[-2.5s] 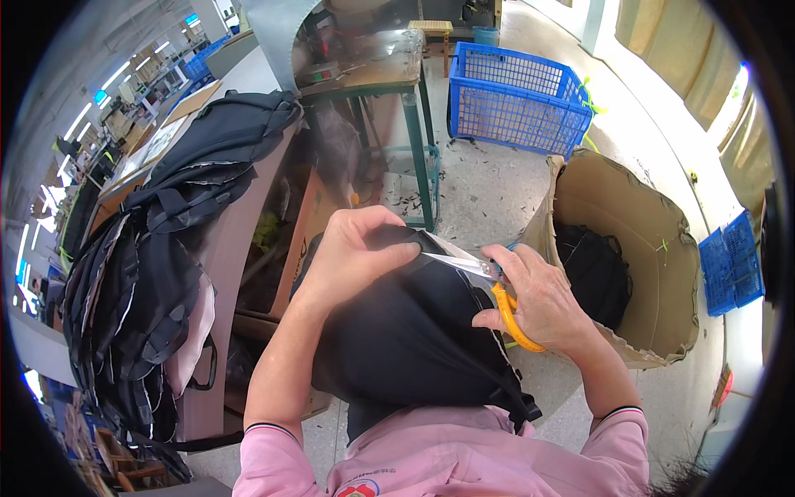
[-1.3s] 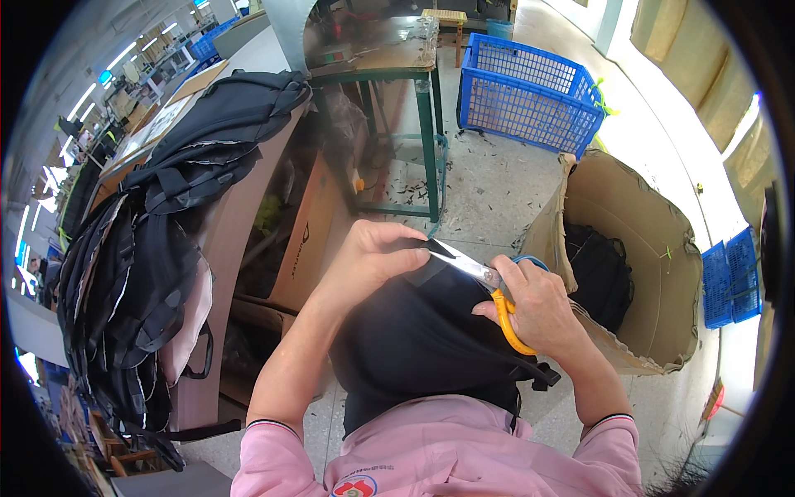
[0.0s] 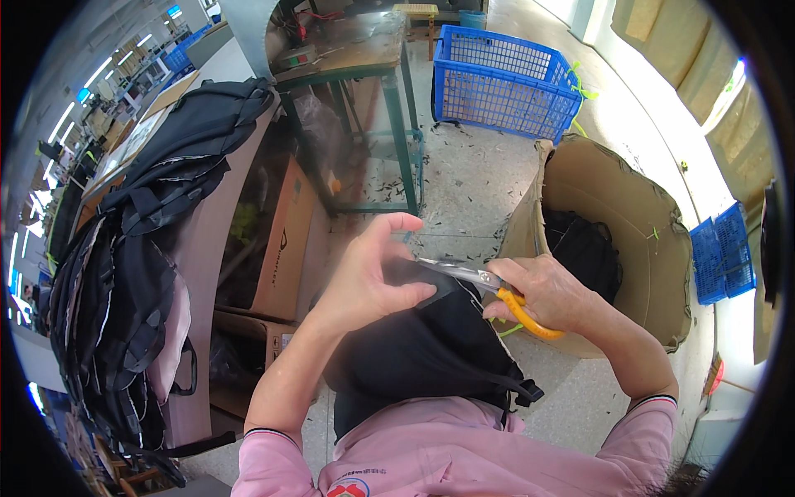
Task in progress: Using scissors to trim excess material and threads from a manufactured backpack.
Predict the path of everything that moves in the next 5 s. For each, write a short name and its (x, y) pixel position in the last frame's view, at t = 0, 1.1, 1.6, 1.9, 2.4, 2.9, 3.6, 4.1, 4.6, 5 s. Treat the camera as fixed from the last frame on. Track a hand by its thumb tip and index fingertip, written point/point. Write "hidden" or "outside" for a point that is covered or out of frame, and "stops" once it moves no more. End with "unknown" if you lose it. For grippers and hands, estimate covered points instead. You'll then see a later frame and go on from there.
yellow and blue handled scissors: (497, 285) (696, 265) (606, 300) (596, 311) (593, 324) (456, 184) (500, 291) (503, 302) (496, 317) (501, 324)
black backpack panel: (422, 342) (582, 256) stops
black backpack panel: (199, 130) (187, 128) (200, 116) (189, 127) (170, 128) (131, 173) (363, 374) (384, 362) (392, 365) (385, 366)
left hand: (435, 297)/(417, 229) (231, 155)/(213, 131) (198, 125)/(193, 115) (199, 161)/(188, 141) (157, 129)/(156, 129) (177, 206)/(177, 189) (362, 239)/(308, 164) (360, 310)/(355, 299) (339, 311)/(334, 307) (343, 319)/(332, 313)
right hand: (484, 319)/(498, 279) (701, 243)/(694, 248) (592, 310)/(597, 285) (582, 314)/(586, 288) (579, 328)/(584, 304) (479, 164)/(430, 172) (480, 355)/(464, 273) (480, 351)/(484, 274) (492, 380)/(494, 308) (499, 371)/(509, 319)

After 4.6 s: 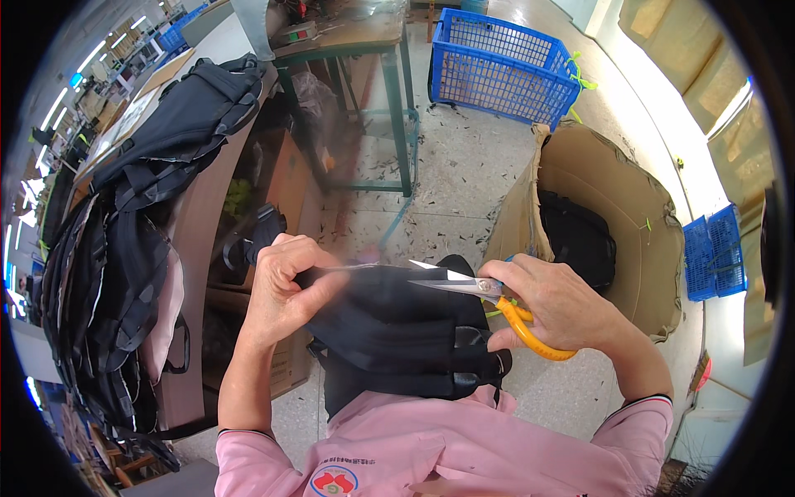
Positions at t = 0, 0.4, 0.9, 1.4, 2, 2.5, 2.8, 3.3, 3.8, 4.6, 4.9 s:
yellow and blue handled scissors: (494, 291) (500, 298) (489, 294) (448, 301) (395, 272) (471, 262) (520, 218) (448, 196) (457, 271) (419, 273) (405, 288)
black backpack panel: (397, 329) (395, 334) (397, 336) (387, 336) (388, 335) (388, 307) (385, 288) (391, 293) (380, 284) (389, 291) (386, 291)
left hand: (337, 281)/(332, 276) (340, 289)/(330, 283) (337, 300)/(327, 294) (306, 303)/(296, 300) (287, 308)/(281, 267) (280, 263)/(277, 244) (272, 236)/(262, 213) (281, 233)/(269, 215) (282, 238)/(270, 221) (284, 242)/(271, 223) (278, 241)/(266, 225)
right hand: (489, 355)/(492, 282) (497, 345)/(507, 293) (485, 340)/(501, 291) (455, 329)/(478, 294) (412, 297)/(402, 258) (456, 294)/(452, 241) (492, 252)/(500, 198) (449, 231)/(453, 171) (458, 303)/(463, 234) (437, 272)/(411, 241) (424, 283)/(398, 261)

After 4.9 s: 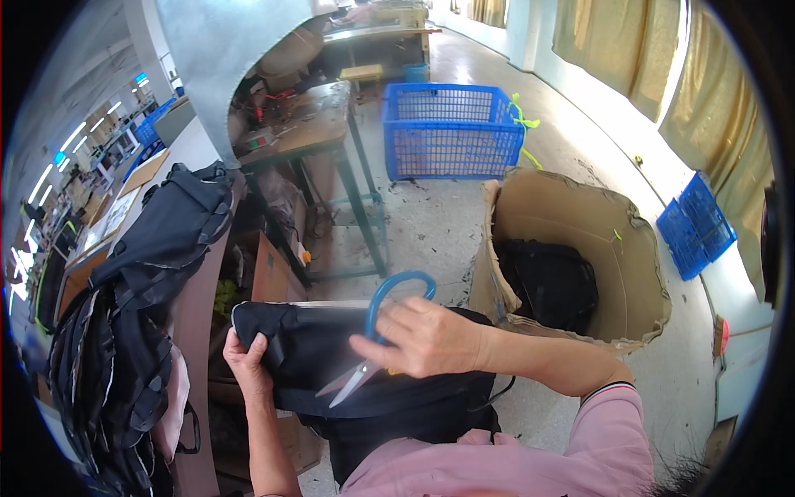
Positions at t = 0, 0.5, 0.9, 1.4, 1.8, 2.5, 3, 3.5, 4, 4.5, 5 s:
yellow and blue handled scissors: (373, 360) (376, 313) (389, 338) (487, 305) (468, 323) (446, 335) (424, 340) (402, 343) (388, 349) (401, 356) (413, 348)
black backpack panel: (366, 367) (379, 374) (366, 371) (383, 371) (378, 381) (375, 391) (367, 391) (362, 393) (363, 395) (373, 399) (366, 397)
left hand: (264, 336)/(252, 322) (270, 340)/(258, 321) (272, 345)/(258, 328) (256, 346)/(242, 323) (259, 356)/(244, 332) (259, 363)/(244, 338) (265, 368)/(249, 346) (271, 376)/(257, 354) (286, 381)/(269, 359) (301, 385)/(285, 364) (307, 379)/(295, 359)
right hand: (390, 353)/(362, 339) (388, 316)/(382, 292) (395, 351)/(400, 324) (487, 363)/(479, 291) (475, 374)/(462, 313) (455, 382)/(447, 328) (434, 385)/(429, 332) (413, 390)/(408, 332) (398, 395)/(395, 338) (409, 405)/(400, 349) (415, 392)/(407, 351)

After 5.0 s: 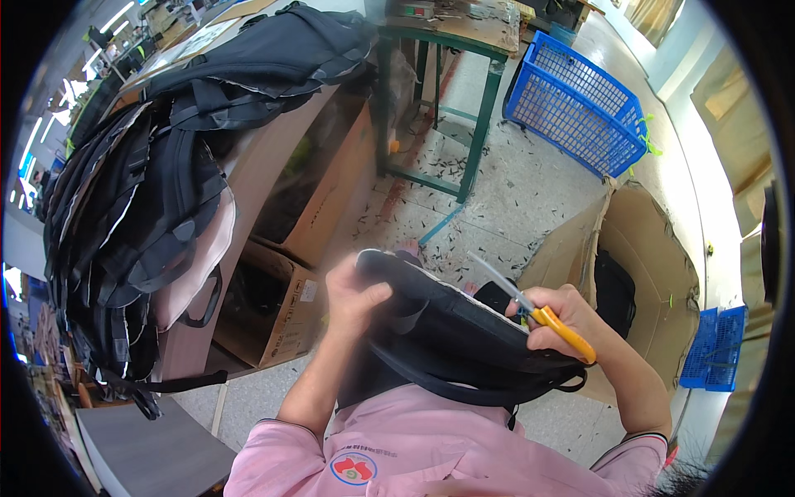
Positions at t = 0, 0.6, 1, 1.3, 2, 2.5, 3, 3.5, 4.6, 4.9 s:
yellow and blue handled scissors: (530, 308) (482, 281) (510, 238) (627, 251) (568, 282) (567, 291) (523, 372) (529, 397) (556, 377) (553, 346)
black backpack panel: (453, 338) (473, 343) (465, 325) (477, 203) (484, 297) (515, 306) (464, 299) (452, 309) (417, 306) (431, 307)
left hand: (391, 289)/(380, 258) (414, 304)/(402, 279) (379, 272)/(369, 247) (280, 224)/(283, 201) (324, 281)/(310, 249) (521, 249)/(505, 194) (444, 197)/(441, 189) (361, 184)/(364, 176) (345, 172)/(351, 164) (370, 181)/(373, 175)
right hand: (515, 357)/(515, 306) (479, 339)/(477, 271) (509, 284)/(521, 231) (601, 275)/(606, 235) (548, 323)/(545, 276) (544, 318)/(533, 271) (514, 376)/(532, 354) (507, 391)/(532, 369) (530, 406)/(553, 366) (527, 386)/(553, 330)

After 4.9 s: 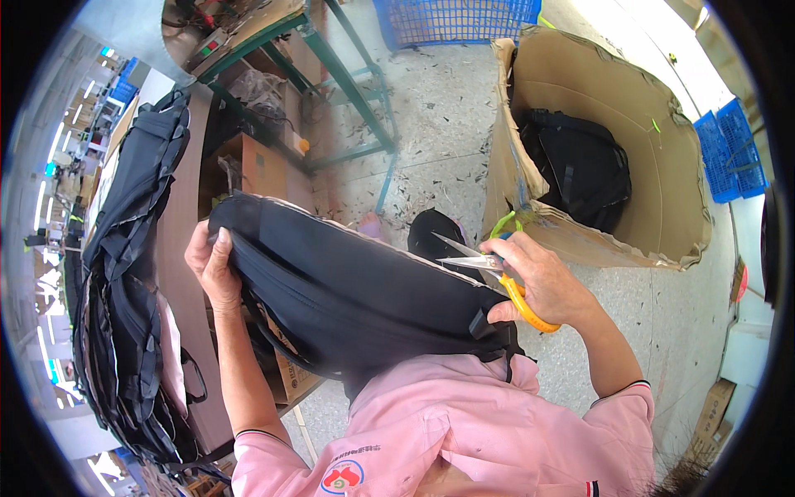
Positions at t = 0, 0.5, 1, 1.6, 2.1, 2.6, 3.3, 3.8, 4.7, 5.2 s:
yellow and blue handled scissors: (499, 267) (453, 254) (446, 255) (430, 247) (408, 242) (396, 229) (385, 222) (389, 219) (394, 199) (557, 127)
black backpack panel: (348, 292) (361, 287) (366, 284) (368, 285) (371, 287) (382, 283) (390, 276) (398, 277) (406, 273) (482, 192)
left hand: (222, 231)/(225, 222) (238, 237)/(237, 225) (243, 238)/(243, 228) (245, 241)/(245, 232) (245, 247)/(246, 239) (254, 245)/(254, 237) (271, 247)/(263, 235) (281, 248)/(270, 235) (295, 244)/(281, 230) (296, 178)/(258, 141)
right hand: (488, 326)/(491, 250) (443, 310)/(444, 236) (438, 293)/(443, 246) (422, 288)/(428, 236) (404, 283)/(407, 230) (388, 278)/(388, 217) (382, 270)/(380, 211) (390, 272)/(389, 208) (404, 258)/(394, 186) (545, 157)/(539, 117)

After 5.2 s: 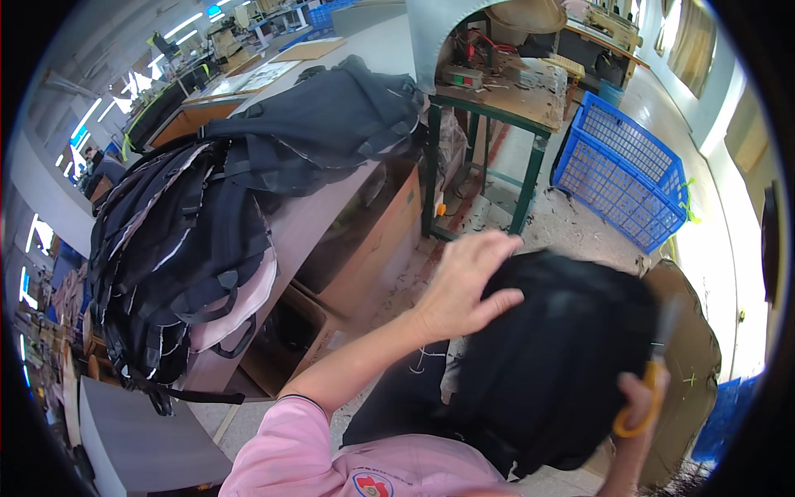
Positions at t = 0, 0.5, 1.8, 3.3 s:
yellow and blue handled scissors: (651, 370) hidden (645, 355) (629, 392)
black backpack panel: (553, 360) (632, 385) stops
black backpack panel: (325, 118) (334, 114) (540, 363) (500, 303)
left hand: (508, 290)/(509, 240) (313, 115)/(282, 131) (462, 467)/(459, 468) (336, 281)/(357, 265)
right hand: (633, 385)/(646, 356) (685, 416)/(684, 419) (603, 373)/(634, 319) (586, 393)/(631, 360)

